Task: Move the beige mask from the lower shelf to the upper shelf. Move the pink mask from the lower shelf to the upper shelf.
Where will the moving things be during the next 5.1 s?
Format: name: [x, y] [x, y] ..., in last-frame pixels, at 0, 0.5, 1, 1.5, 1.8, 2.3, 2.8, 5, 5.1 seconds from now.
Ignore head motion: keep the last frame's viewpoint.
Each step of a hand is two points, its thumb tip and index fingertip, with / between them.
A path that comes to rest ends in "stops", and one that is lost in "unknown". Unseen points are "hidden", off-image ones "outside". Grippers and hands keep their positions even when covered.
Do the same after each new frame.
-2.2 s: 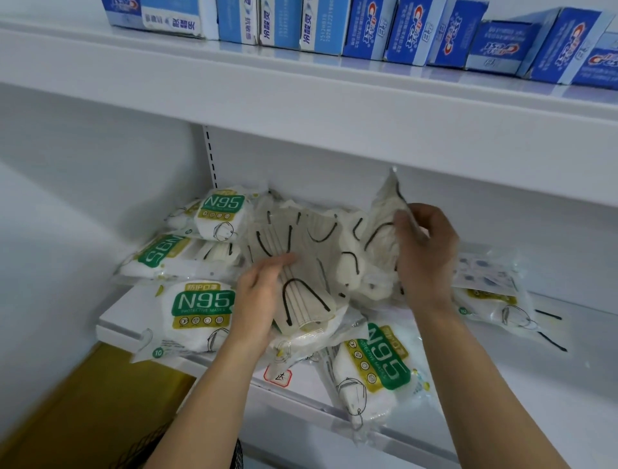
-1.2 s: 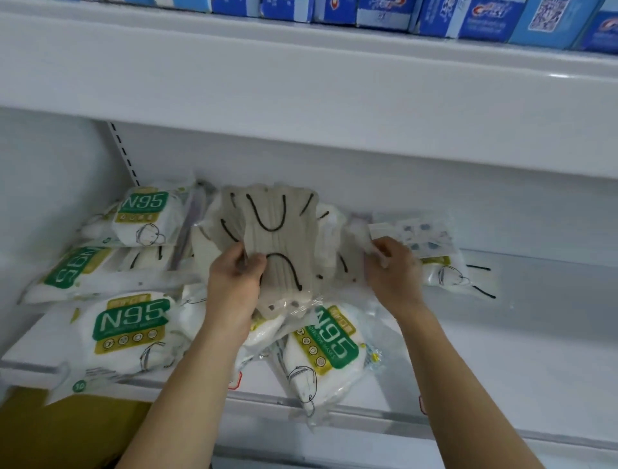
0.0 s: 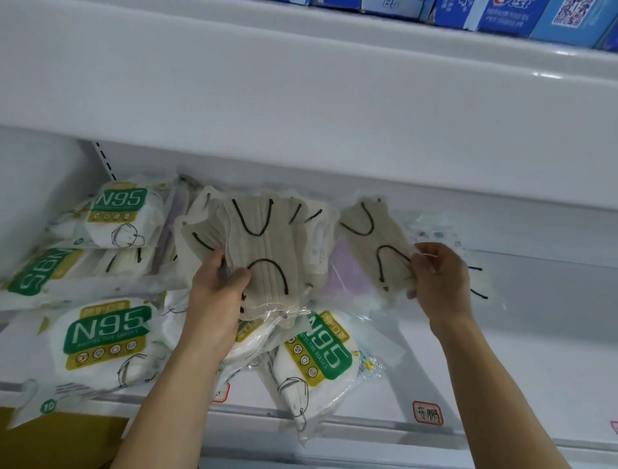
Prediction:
bunch of beige masks: [263, 256] [422, 287] outside outside outside outside outside hidden hidden
bunch of pink masks: [346, 278] hidden hidden hidden hidden hidden hidden [364, 305] [325, 317]
left hand: [247, 274]/[254, 247] [396, 299]/[403, 266] outside outside outside outside outside unknown
right hand: [419, 258]/[412, 252] [558, 285]/[545, 293] outside outside outside outside outside [356, 306]/[335, 292] [336, 305]/[310, 273]

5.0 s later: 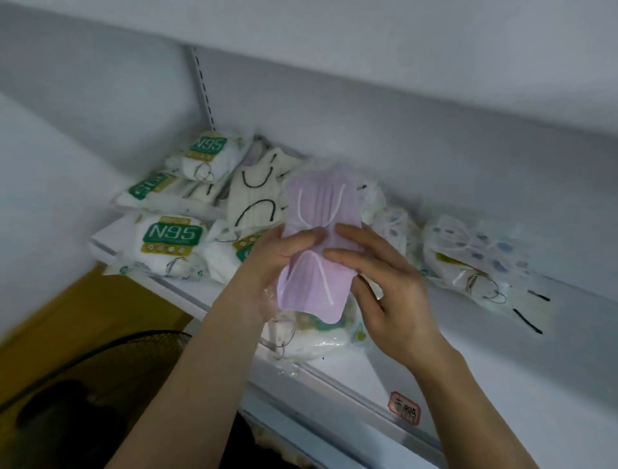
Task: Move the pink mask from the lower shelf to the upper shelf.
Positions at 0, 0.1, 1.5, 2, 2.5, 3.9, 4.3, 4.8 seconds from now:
bunch of pink masks: [319, 242] [292, 242] [233, 232] [233, 231] [235, 230] [327, 214] [315, 224] [306, 228]
right hand: [353, 272]/[332, 249] [333, 264]/[309, 221] [314, 219]/[322, 211] [342, 200]/[345, 205] [340, 188]/[350, 184] [366, 172]/[371, 163] [349, 198]/[354, 194] [400, 191]/[413, 184]

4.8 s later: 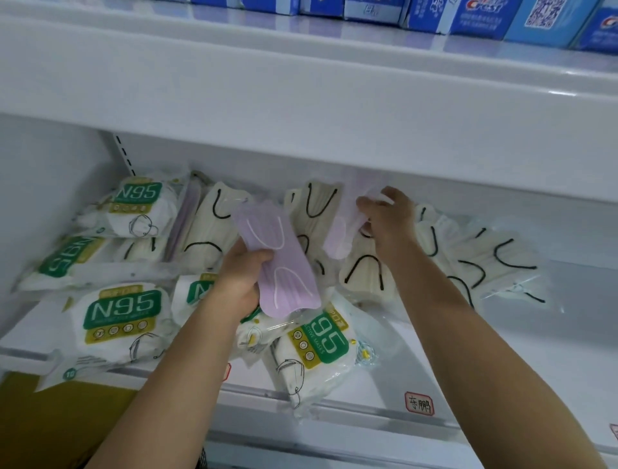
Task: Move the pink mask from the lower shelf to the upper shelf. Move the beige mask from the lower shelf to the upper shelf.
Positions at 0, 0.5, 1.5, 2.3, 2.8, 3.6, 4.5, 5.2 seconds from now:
bunch of pink masks: [277, 259] [334, 255] outside outside outside outside stops
left hand: [273, 257]/[272, 236] [336, 246]/[330, 239] outside outside outside outside outside [484, 405]/[464, 369]
right hand: [359, 206]/[370, 198] [361, 233]/[368, 233] outside outside outside outside outside [542, 354]/[527, 320]

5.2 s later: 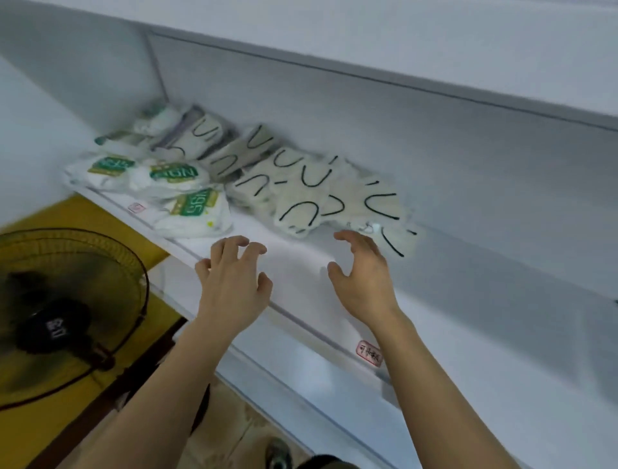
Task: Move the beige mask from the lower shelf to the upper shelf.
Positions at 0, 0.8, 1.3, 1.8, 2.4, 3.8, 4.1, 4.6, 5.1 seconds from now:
bunch of cream masks with black loops: [309, 193] [312, 205] [329, 220] [382, 240] [515, 332] [524, 310] [602, 337] outside outside
cream mask with black loops: hidden hidden hidden hidden [390, 300] [390, 300] [390, 300] [418, 268] [389, 259]
bunch of white patterned masks: hidden hidden hidden hidden hidden outside outside [560, 313] [454, 256]
left hand: [261, 276]/[262, 250] [281, 181]/[282, 176] [276, 181]/[285, 166] [345, 219]/[355, 210] [525, 341]/[537, 305] [530, 327]/[543, 312] outside/[584, 313] [428, 284]/[432, 274] [379, 273]/[374, 244]
right hand: [331, 265]/[336, 239] [274, 187]/[305, 183] [300, 201]/[333, 200] [358, 224]/[373, 213] [557, 339]/[558, 331] outside outside [560, 326]/[569, 310] [456, 253]/[482, 226]

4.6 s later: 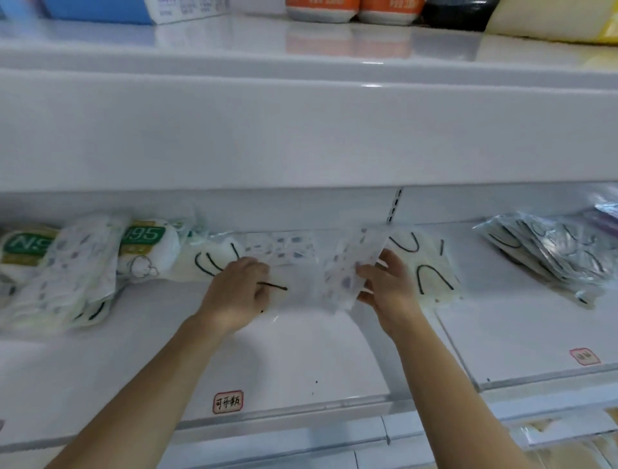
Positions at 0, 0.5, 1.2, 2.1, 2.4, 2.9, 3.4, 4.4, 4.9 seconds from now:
cream mask with black loops: [253, 276] [222, 283] [190, 285] [405, 264] [414, 249] [414, 249] hidden hidden hidden
bunch of white patterned masks: [350, 266] [265, 258] [265, 258] [265, 258] [265, 258] [244, 266] [21, 249] [68, 277] [127, 296]
left hand: [262, 290]/[263, 277] [213, 307]/[194, 280] [155, 303]/[136, 308] [313, 296]/[312, 288] [273, 290]/[274, 271] [239, 290]/[241, 273] [74, 267]/[25, 233] [32, 301]/[35, 263] [122, 310]/[122, 291]
right hand: [357, 271]/[357, 255] [270, 250]/[278, 217] [217, 268]/[228, 252] [399, 281]/[412, 276] [407, 252]/[443, 224] [296, 268]/[291, 264] [73, 283]/[87, 269] [103, 278]/[105, 265] [172, 289]/[163, 281]

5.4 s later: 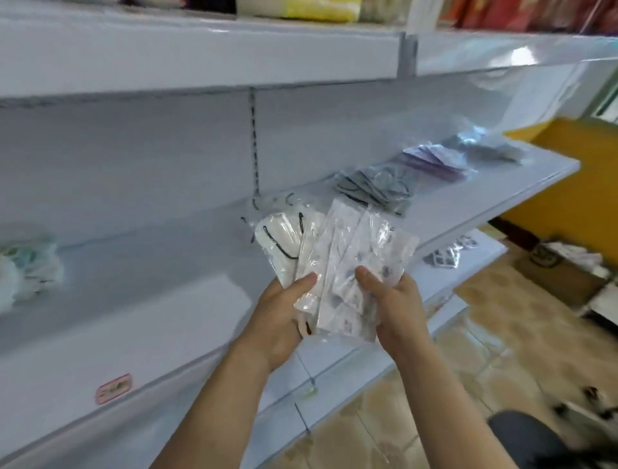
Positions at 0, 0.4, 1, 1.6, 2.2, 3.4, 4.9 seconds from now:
bunch of white patterned masks: [359, 271] [527, 257] [596, 192] [541, 122] [540, 123] hidden hidden
single cream mask with black loops: [285, 251] [443, 229] [525, 175] [500, 157] [480, 161] [288, 214] hidden
small stack of cream masks: outside outside outside outside outside outside [19, 299]
left hand: [315, 280]/[318, 265] [479, 259]/[475, 246] [537, 188]/[545, 184] [505, 156]/[511, 150] [480, 158]/[481, 161] [171, 309]/[177, 299] outside
right hand: [353, 266]/[360, 262] [517, 269]/[527, 258] [595, 206]/[605, 199] [539, 130]/[537, 128] [498, 164]/[502, 167] [233, 266]/[218, 248] [19, 333]/[20, 333]

